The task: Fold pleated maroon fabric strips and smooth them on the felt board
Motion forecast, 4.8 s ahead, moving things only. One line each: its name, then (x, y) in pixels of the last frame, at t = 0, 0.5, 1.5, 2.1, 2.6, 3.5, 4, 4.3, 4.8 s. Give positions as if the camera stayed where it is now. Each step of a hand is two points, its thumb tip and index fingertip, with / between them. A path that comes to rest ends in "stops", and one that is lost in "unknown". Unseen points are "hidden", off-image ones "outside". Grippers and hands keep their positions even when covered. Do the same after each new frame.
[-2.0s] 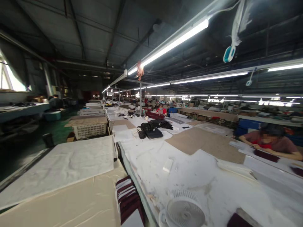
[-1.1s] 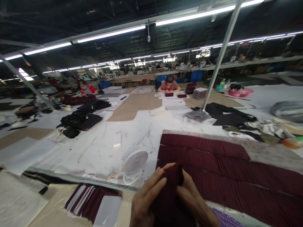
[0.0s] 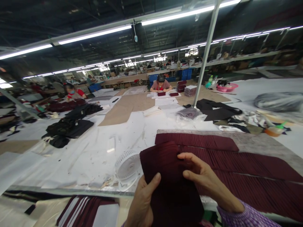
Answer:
stack of maroon fabric pieces: (170, 184) (180, 186) (174, 186) (173, 184) (172, 182) (171, 182) (172, 183) (173, 181) (170, 183)
left hand: (160, 170)/(156, 157) (175, 175)/(171, 157) (150, 162)/(165, 155) (165, 173)/(164, 160) unknown
right hand: (183, 173)/(178, 158) (189, 170)/(195, 173) (181, 173)/(176, 164) (180, 171)/(180, 156) (178, 170)/(174, 162) (177, 166)/(177, 152) (180, 168)/(176, 152) (178, 169)/(174, 162) (177, 170)/(172, 164)

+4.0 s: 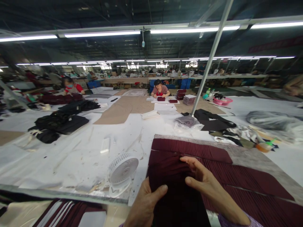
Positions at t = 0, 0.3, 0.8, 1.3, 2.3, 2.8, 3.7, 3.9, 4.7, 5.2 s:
stack of maroon fabric pieces: (175, 192) (176, 190) (174, 192) (173, 191) (172, 184) (173, 185) (175, 188) (175, 192) (178, 197) (179, 200)
left hand: (169, 184)/(167, 165) (169, 179)/(165, 161) (146, 163)/(150, 154) (162, 180)/(158, 162) (147, 164)/(148, 154) (145, 162)/(148, 152) (165, 181)/(164, 165) (168, 184)/(167, 167) (172, 190)/(174, 177) (175, 191)/(177, 179)
right hand: (185, 177)/(179, 160) (182, 178)/(176, 170) (181, 179)/(175, 172) (181, 178)/(175, 173) (177, 176)/(173, 170) (181, 178)/(176, 176) (179, 179)/(174, 173) (187, 181)/(184, 163) (183, 181)/(181, 169) (185, 183)/(185, 175)

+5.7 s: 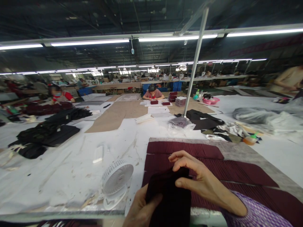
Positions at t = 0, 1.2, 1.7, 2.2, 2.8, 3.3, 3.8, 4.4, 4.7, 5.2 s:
stack of maroon fabric pieces: (169, 199) (159, 183) (163, 186) (165, 187) (166, 187) (164, 186) (160, 183) (160, 190) (161, 192) (156, 185)
left hand: (165, 191)/(168, 180) (148, 172)/(148, 162) (153, 176)/(153, 162) unknown
right hand: (174, 182)/(175, 175) (168, 183)/(167, 173) (169, 178)/(167, 177) (171, 182)/(173, 185) (174, 185)/(169, 180) (172, 181)/(166, 172) (169, 174)/(165, 165) (168, 177)/(166, 164) (165, 178)/(166, 172) (167, 189)/(160, 172)

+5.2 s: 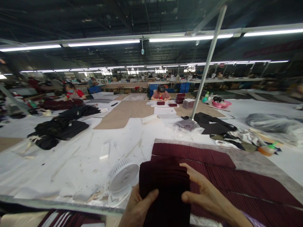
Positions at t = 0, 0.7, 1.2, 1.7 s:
left hand: (157, 187)/(158, 174) (141, 172)/(153, 162) (140, 167)/(151, 160) (164, 201)/(159, 170)
right hand: (180, 198)/(170, 178) (180, 188)/(182, 194) (181, 193)/(177, 189) (181, 187)/(181, 192)

